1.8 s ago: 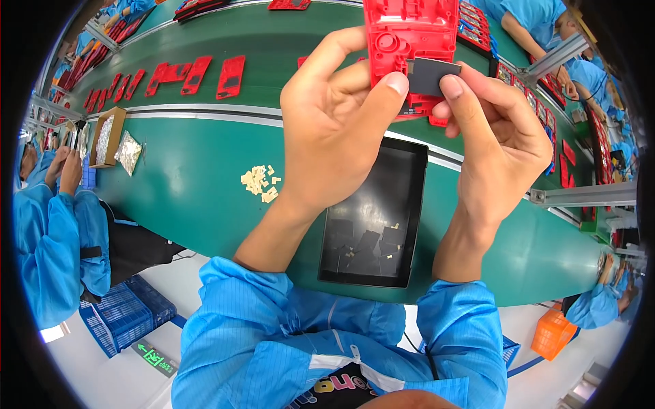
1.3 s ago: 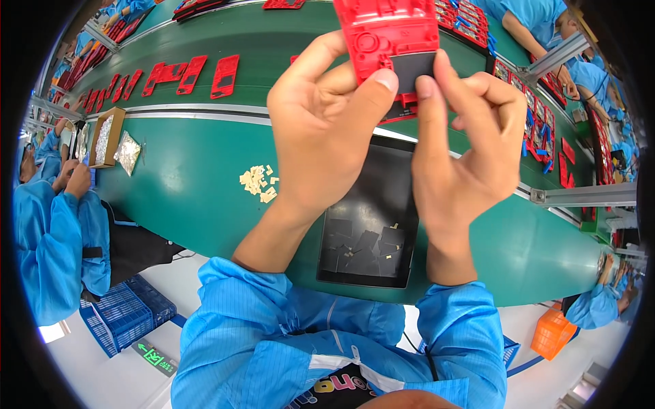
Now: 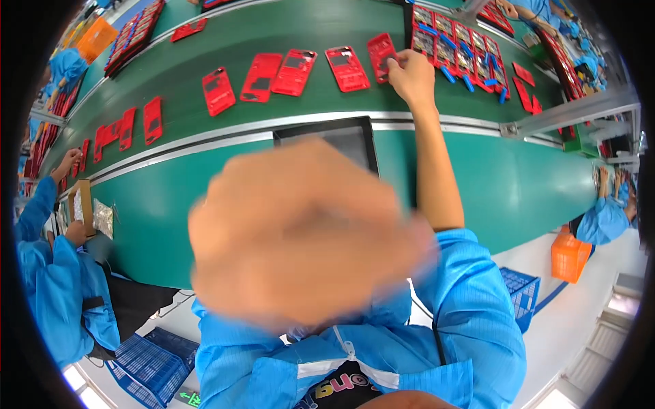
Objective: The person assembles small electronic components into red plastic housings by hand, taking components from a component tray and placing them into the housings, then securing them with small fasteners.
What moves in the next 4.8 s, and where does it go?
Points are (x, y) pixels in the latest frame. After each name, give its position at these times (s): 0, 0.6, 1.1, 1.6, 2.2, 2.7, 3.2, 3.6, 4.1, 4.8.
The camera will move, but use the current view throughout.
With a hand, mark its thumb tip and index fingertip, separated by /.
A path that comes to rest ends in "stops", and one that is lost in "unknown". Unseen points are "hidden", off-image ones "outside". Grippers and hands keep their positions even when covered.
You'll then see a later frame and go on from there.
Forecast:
red plastic housing: (382, 56) (362, 61) stops
red plastic housing: (523, 95) (491, 72) (488, 70) (511, 74) (346, 93) (289, 114) (133, 207) (97, 100) (144, 93) (224, 81)
thin black rectangular component: (385, 64) (350, 86) hidden hidden hidden hidden hidden hidden hidden hidden
thin black rectangular component: hidden hidden hidden hidden hidden hidden (381, 156) (357, 49) (349, 62) (342, 64)
left hand: (385, 254)/(383, 210) (452, 294)/(427, 253) (425, 227)/(375, 204) (288, 95)/(283, 117) (284, 45)/(305, 55) (257, 36)/(295, 40) (265, 54)/(278, 47) (285, 53)/(290, 24) (299, 55)/(290, 30) (305, 69)/(285, 37)
right hand: (385, 60)/(394, 59) (502, 88)/(501, 89) (508, 83)/(526, 85) (513, 79)/(527, 88) (388, 154)/(382, 135) (333, 254)/(323, 244) (388, 162)/(380, 151) (357, 56)/(361, 18) (364, 54)/(364, 11) (373, 66)/(374, 39)

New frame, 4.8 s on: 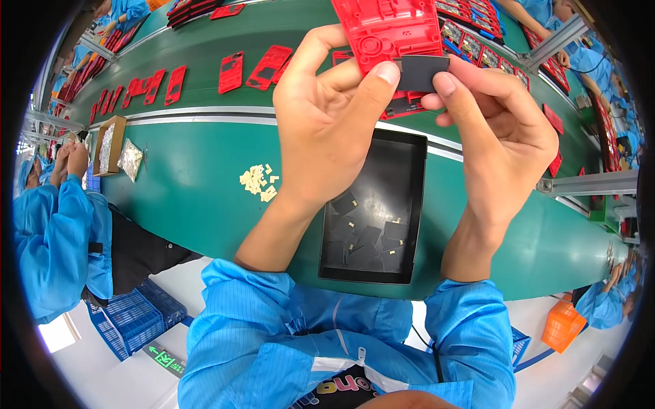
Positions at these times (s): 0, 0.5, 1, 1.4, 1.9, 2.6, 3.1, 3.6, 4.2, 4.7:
red plastic housing: (394, 43) (376, 48) (349, 71) (367, 40) (357, 61) stops
red plastic housing: (555, 166) (555, 166) (555, 166) (555, 166) (555, 166) (439, 115) (397, 94) (385, 70) (383, 42) (387, 34)
thin black rectangular component: (422, 74) (409, 69) (403, 88) (403, 61) (438, 88) hidden hidden hidden hidden hidden
thin black rectangular component: (344, 202) (344, 202) (344, 202) (344, 202) (344, 202) (344, 202) (350, 201) (464, 105) (446, 51) (413, 52)
left hand: (389, 68)/(375, 35) (394, 74)/(380, 39) (391, 85)/(390, 53) (385, 60)/(368, 35) (351, 52)/(344, 32) (433, 85)/(439, 91) (388, 59)/(406, 63) (389, 69)/(378, 36) (382, 46)/(366, 16) (374, 53)/(367, 15)
right hand: (447, 83)/(453, 59) (419, 86)/(433, 60) (406, 96)/(410, 85) (421, 57)/(418, 57) (457, 82)/(461, 84) (444, 140)/(474, 82) (364, 212)/(354, 201) (449, 117)/(470, 83) (471, 57)/(478, 40) (442, 62)/(444, 39)

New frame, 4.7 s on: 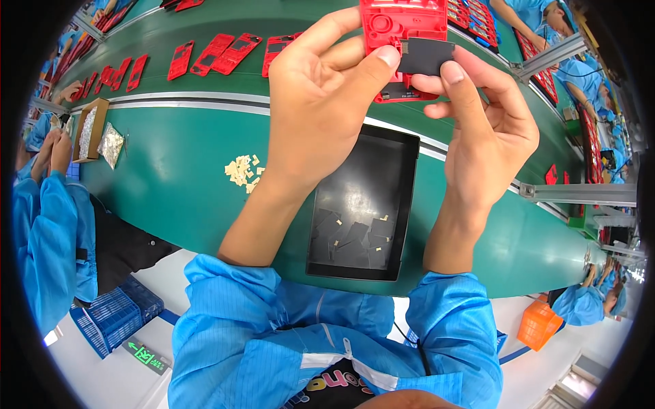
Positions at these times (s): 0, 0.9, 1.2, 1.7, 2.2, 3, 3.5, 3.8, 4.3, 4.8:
red plastic housing: (404, 36) (352, 57) (357, 53) (380, 87) stops
red plastic housing: (530, 120) (530, 120) (530, 120) (530, 120) (497, 89) (454, 100) (413, 127) (397, 131) (351, 145) (423, 257)
thin black rectangular component: (426, 57) (387, 74) (397, 81) (428, 97) (428, 97) hidden hidden hidden hidden hidden
thin black rectangular component: hidden hidden hidden hidden hidden hidden hidden hidden (333, 229) (435, 353)
left hand: (387, 53)/(381, 13) (390, 70)/(388, 34) (401, 66)/(389, 30) (362, 31)/(340, 10) (339, 19)/(342, 12) (444, 98)/(424, 85) (413, 91)/(421, 71) (411, 82)/(425, 62) (387, 59)/(392, 39) (404, 75)/(380, 12)
right hand: (451, 70)/(455, 47) (403, 87)/(412, 73) (408, 80)/(414, 72) (438, 91)/(442, 98) (502, 99)/(502, 84) (463, 99)/(453, 84) (431, 136)/(421, 141) (369, 230)/(362, 216) (355, 225)/(351, 215) (456, 89)/(465, 75)

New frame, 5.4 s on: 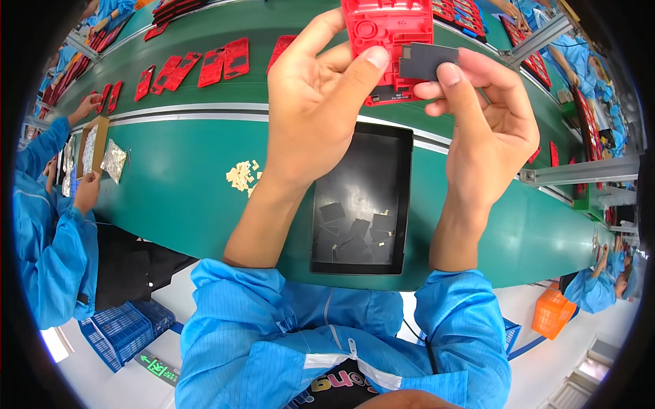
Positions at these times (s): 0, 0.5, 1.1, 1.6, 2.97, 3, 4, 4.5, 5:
red plastic housing: (391, 41) (391, 44) (342, 66) (445, 77) (434, 80) (434, 80) hidden hidden hidden
red plastic housing: (554, 154) (554, 154) (554, 154) (554, 154) (542, 142) (538, 140) (339, 2) (239, 32) outside
thin black rectangular component: (428, 61) (414, 67) (382, 112) (443, 82) (436, 86) (436, 86) hidden hidden hidden
thin black rectangular component: hidden hidden hidden hidden hidden hidden hidden (328, 219) (416, 117)
left hand: (374, 52)/(372, 14) (382, 53)/(387, 20) (389, 78)/(381, 43) (367, 40)/(343, 12) (349, 49)/(356, 42) (343, 49)/(351, 42) (356, 53)/(359, 42) (330, 57)/(337, 36) (325, 48)/(327, 27)
right hand: (451, 71)/(458, 49) (429, 83)/(439, 58) (395, 95)/(396, 87) (430, 80)/(428, 85) (534, 139)/(550, 151) (531, 135)/(546, 147) (337, 211)/(330, 195) (339, 222)/(333, 210) (420, 127)/(423, 120)

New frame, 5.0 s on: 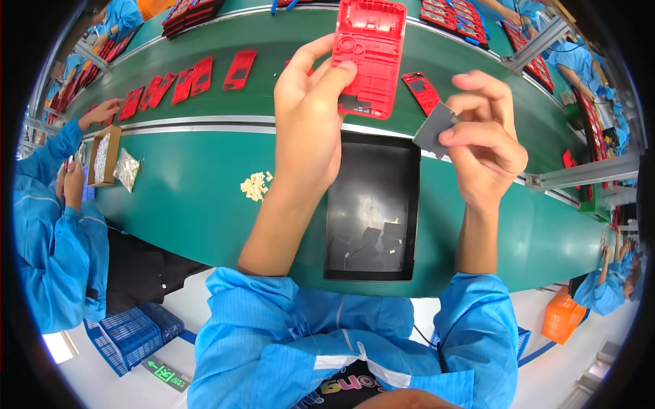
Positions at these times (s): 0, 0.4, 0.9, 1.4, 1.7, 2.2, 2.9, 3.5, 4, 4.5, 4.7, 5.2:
red plastic housing: (366, 58) (398, 60) (424, 69) (430, 79) (421, 76) (409, 66) (392, 63) (349, 74) (451, 61) (410, 101) stops
red plastic housing: (568, 161) (568, 161) (568, 161) (568, 161) (568, 161) (568, 161) (568, 161) (568, 161) (568, 161) (568, 161) (568, 161) (525, 111)
thin black rectangular component: (435, 130) (449, 82) (461, 123) (433, 87) (429, 87) (426, 85) (417, 90) (390, 98) (461, 70) (413, 106) stops
left hand: (347, 62)/(346, 40) (368, 68)/(350, 37) (391, 75)/(383, 45) (400, 85)/(390, 52) (400, 87)/(389, 55) (399, 89)/(385, 58) (395, 89)/(393, 51) (393, 93)/(384, 60) (351, 57)/(329, 26) (275, 74)/(278, 30) (276, 73)/(281, 35) (304, 74)/(333, 36)
right hand: (438, 139)/(442, 134) (448, 99)/(457, 81) (471, 120)/(485, 93) (455, 93)/(462, 69) (453, 93)/(457, 75) (452, 94)/(453, 78) (438, 100)/(447, 81) (405, 109)/(414, 96) (463, 82)/(462, 79) (466, 99)/(468, 105) (521, 116)/(540, 124) (533, 127)/(540, 133)

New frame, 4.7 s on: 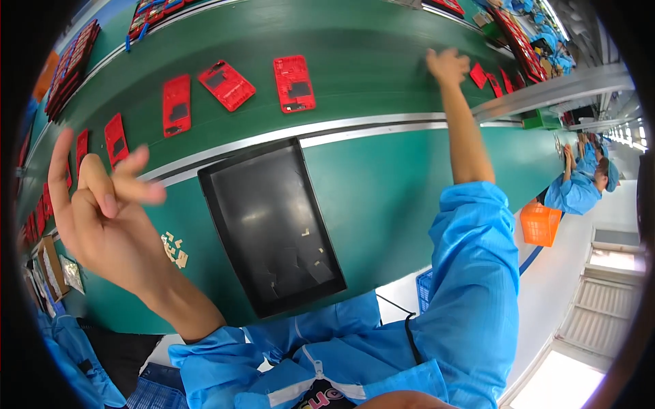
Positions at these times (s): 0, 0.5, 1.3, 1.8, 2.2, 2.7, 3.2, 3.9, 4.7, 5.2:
red plastic housing: (478, 75) (452, 55) (377, 66) (66, 277) hidden hidden hidden hidden hidden hidden
thin black rectangular component: hidden hidden (302, 237) (282, 204) (240, 108) (206, 99) (214, 93) (211, 107) (201, 121) (162, 167)
left hand: (90, 177)/(83, 125) (100, 173)/(101, 112) (118, 101)/(140, 87) (136, 114)/(149, 74) (134, 133)/(142, 90) (147, 128)/(136, 88) (163, 143)/(139, 88) (168, 151)/(146, 78) (151, 171)/(115, 94) (149, 173)/(118, 127)
right hand: (433, 52)/(459, 53) (450, 59)/(461, 63) (321, 243)/(301, 229) (292, 214)/(278, 207) (268, 135)/(234, 118) (230, 92)/(221, 56) (249, 86)/(246, 49) (242, 104)/(231, 64) (231, 123)/(211, 87) (191, 172)/(187, 150)

